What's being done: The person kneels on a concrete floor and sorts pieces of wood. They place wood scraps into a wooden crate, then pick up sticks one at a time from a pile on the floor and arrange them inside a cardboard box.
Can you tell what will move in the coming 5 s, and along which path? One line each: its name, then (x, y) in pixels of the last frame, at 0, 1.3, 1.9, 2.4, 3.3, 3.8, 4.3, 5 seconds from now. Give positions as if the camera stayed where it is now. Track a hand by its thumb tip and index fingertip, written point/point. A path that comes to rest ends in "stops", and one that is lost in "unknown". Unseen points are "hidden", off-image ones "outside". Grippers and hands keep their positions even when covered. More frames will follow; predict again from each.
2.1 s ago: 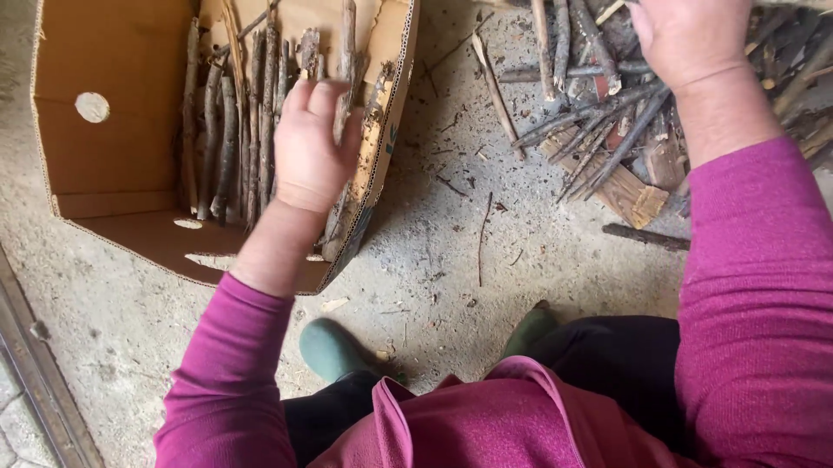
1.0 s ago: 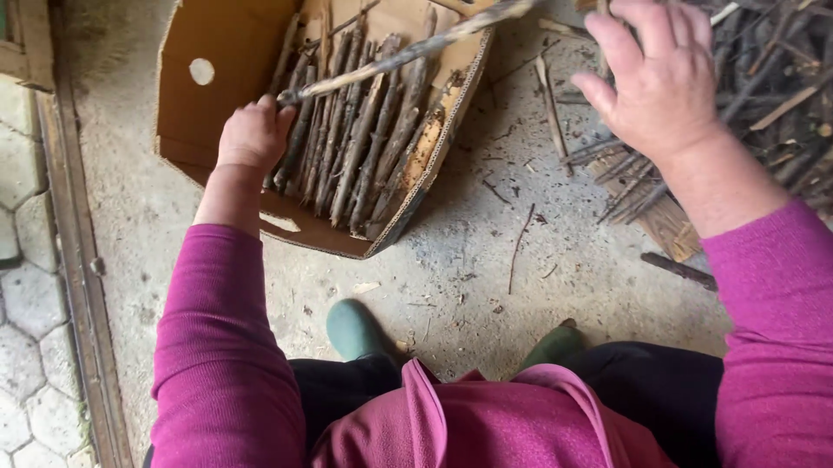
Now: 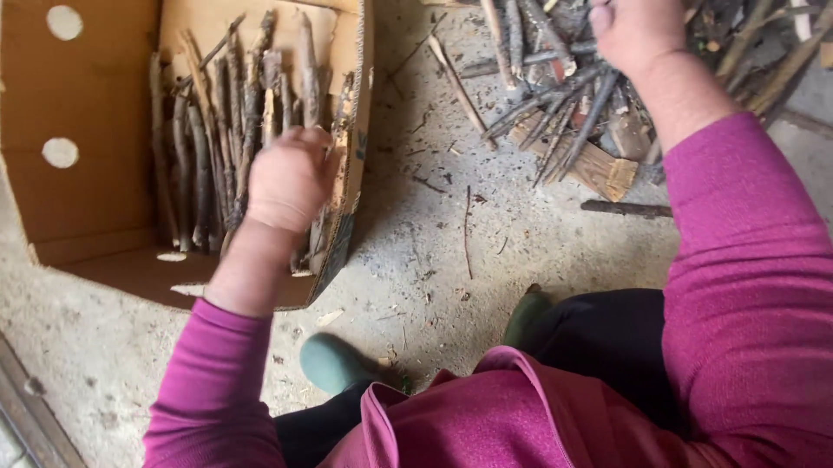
smooth grey-brown stick: hidden (521, 49) (329, 80) (192, 145) hidden hidden (186, 181) (186, 181)
pale knobbly stick: hidden outside (471, 27) (437, 69) hidden hidden hidden hidden
long dark grey stick: hidden (502, 176) (455, 213) (455, 213) (455, 213) (455, 213) (497, 200) (461, 83)
left hand: (338, 149)/(324, 145) (455, 160)/(440, 130) (373, 120)/(373, 117) (223, 195)/(206, 181) (233, 145)/(228, 141) (193, 173)/(174, 173) (356, 145)/(350, 143) (391, 170)/(388, 141)
right hand: (601, 8)/(605, 11) (527, 12)/outside (478, 75)/(459, 81) (433, 128)/(424, 117) (404, 209)/(394, 195) (503, 187)/(502, 169) (526, 196)/(520, 191) (467, 118)/(459, 103)

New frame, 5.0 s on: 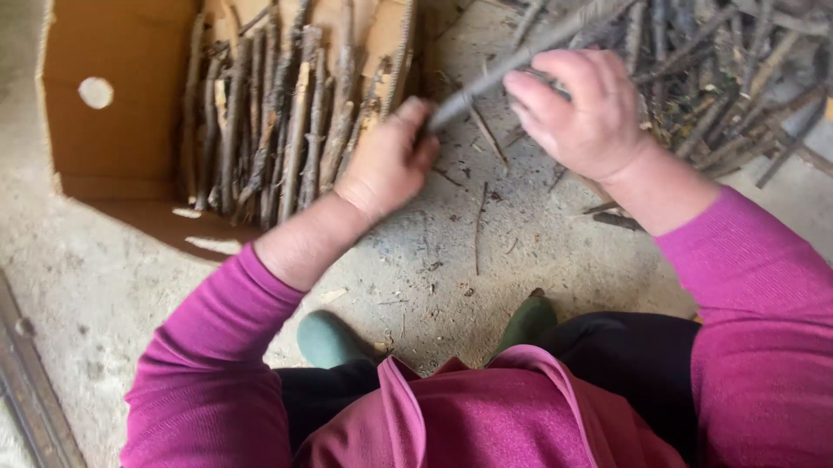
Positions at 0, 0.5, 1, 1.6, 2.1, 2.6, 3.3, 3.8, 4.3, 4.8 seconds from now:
long dark grey stick: (521, 60) (188, 72) (206, 93) (215, 60) stops
bunch of grey sticks: hidden hidden hidden hidden (573, 94) (534, 99) (524, 78) (262, 94) hidden hidden
left hand: (434, 141)/(435, 113) (188, 107)/(181, 87) (186, 101)/(165, 87) (331, 32)/(330, 37) (507, 125)/(509, 116) (500, 127)/(502, 119) (492, 132)/(482, 94) (259, 105)/(257, 86) (286, 146)/(285, 140) (433, 82)/(428, 76)
right hand: (518, 97)/(517, 78) (506, 149)/(494, 133) (520, 161)/(506, 142) (548, 249)/(544, 230) (614, 97)/(598, 67) (579, 102)/(573, 87) (549, 29)/(551, 34) (505, 110)/(499, 108) (479, 191)/(478, 189) (622, 136)/(625, 131)

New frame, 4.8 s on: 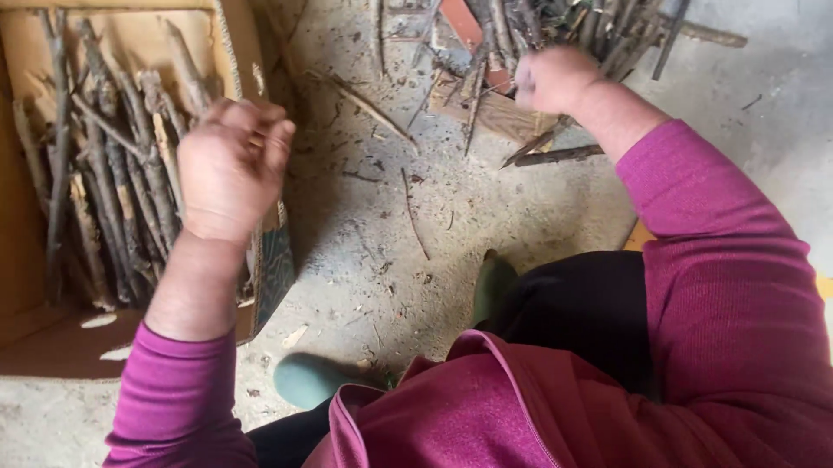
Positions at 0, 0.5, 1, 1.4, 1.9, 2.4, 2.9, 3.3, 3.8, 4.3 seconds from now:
long pale stick: (588, 26) (588, 26) (453, 98) (218, 159) (182, 229) (185, 218) (187, 208) stops
short dark stick: (560, 156) (560, 156) (560, 156) (560, 156) (560, 156) (560, 156) (545, 187) (495, 168) (438, 164) (401, 159)
thin greenish twig: hidden hidden hidden hidden hidden hidden (546, 93) (546, 93) (523, 122) (410, 205)
left hand: (282, 123)/(273, 119) (368, 153)/(360, 143) (441, 197)/(427, 163) (243, 173)/(250, 157) (195, 190)/(198, 173) (191, 152)/(186, 157) (404, 129)/(394, 135) (469, 215)/(460, 178) (442, 200)/(434, 191) (430, 183)/(426, 162)
right hand: (516, 83)/(517, 76) (494, 157)/(492, 149) (474, 35)/(462, 25) (446, 102)/(444, 108) (443, 135)/(442, 137) (519, 127)/(522, 117) (556, 189)/(556, 176) (487, 191)/(492, 186) (508, 114)/(520, 100) (420, 158)/(425, 161)

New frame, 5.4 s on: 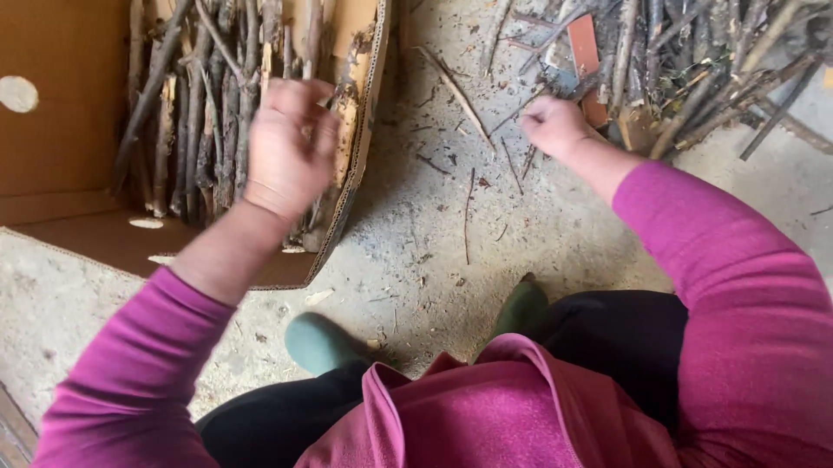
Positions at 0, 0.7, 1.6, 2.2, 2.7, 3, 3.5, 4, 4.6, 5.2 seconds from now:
slim pale pointed stick: (459, 99) (462, 50) (402, 24) hidden hidden hidden hidden hidden hidden hidden
light tan stick: hidden hidden (390, 42) (328, 73) (163, 80) (222, 100) stops
pair of thin grey-brown twigs: hidden hidden hidden hidden hidden hidden hidden (476, 39) (203, 77) (188, 72)
left hand: (325, 113)/(327, 94) (387, 165)/(385, 128) (382, 170)/(372, 141) (381, 133)/(345, 77) (183, 124)/(165, 114) (293, 71)/(272, 43) (467, 156)/(467, 136) (477, 127)/(453, 85) (215, 106)/(200, 97) (416, 93)/(411, 91)
right hand: (523, 117)/(525, 118) (449, 99)/(455, 88) (386, 92)/(422, 60) (367, 146)/(373, 118) (448, 162)/(446, 149) (493, 121)/(495, 119) (596, 17)/(591, 2) (479, 73)/(476, 64) (457, 148)/(450, 140) (611, 58)/(614, 67)

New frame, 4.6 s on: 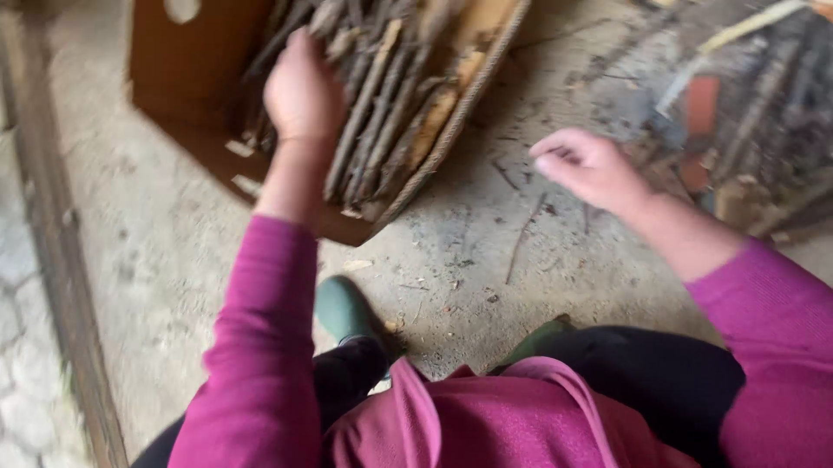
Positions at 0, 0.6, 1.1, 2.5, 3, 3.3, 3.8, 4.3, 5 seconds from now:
pair of thin grey-brown twigs: (325, 32) (289, 37) stops
thick grey branch: hidden hidden hidden hidden hidden hidden (821, 162) (826, 131) (320, 35)
left hand: (328, 61)/(319, 49) (524, 98)/(519, 95) (555, 128)/(551, 124) (559, 141)/(559, 132) (552, 146)/(551, 140) (553, 150)/(552, 142) (560, 156)/(560, 150) (591, 164)/(599, 125) (335, 73)/(326, 55)
right hand: (539, 164)/(533, 155) (727, 121)/(727, 131) outside unknown

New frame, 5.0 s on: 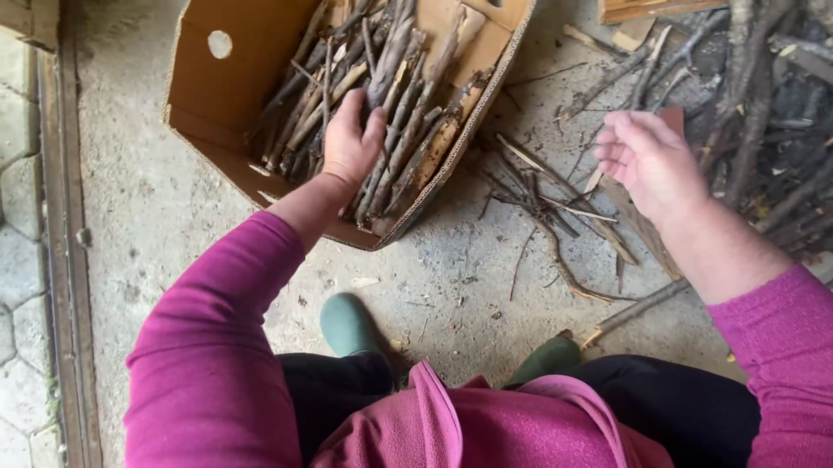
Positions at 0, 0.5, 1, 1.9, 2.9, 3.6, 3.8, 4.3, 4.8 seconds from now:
thick grey branch: (384, 78) (311, 65) (320, 80) (323, 64) stops
bunch of thin split sticks: (560, 189) (560, 189) (560, 189) (560, 189) (548, 185) (540, 174) (539, 175) (564, 161) (578, 135)
left hand: (384, 109)/(376, 94) (307, 112)/(293, 97) (293, 121)/(292, 108) (416, 57)/(423, 49) (523, 184)/(521, 179) (515, 135)/(519, 132) (518, 139)/(520, 136) (535, 163)/(543, 113) (555, 169)/(568, 138)
right hand: (622, 121)/(609, 120) (600, 142)/(592, 139) (604, 151)/(597, 147) (611, 209)/(617, 203) (578, 228)/(590, 234) (532, 202)/(550, 190) (524, 205)/(543, 199) (556, 189)/(553, 182) (578, 161)/(581, 162)

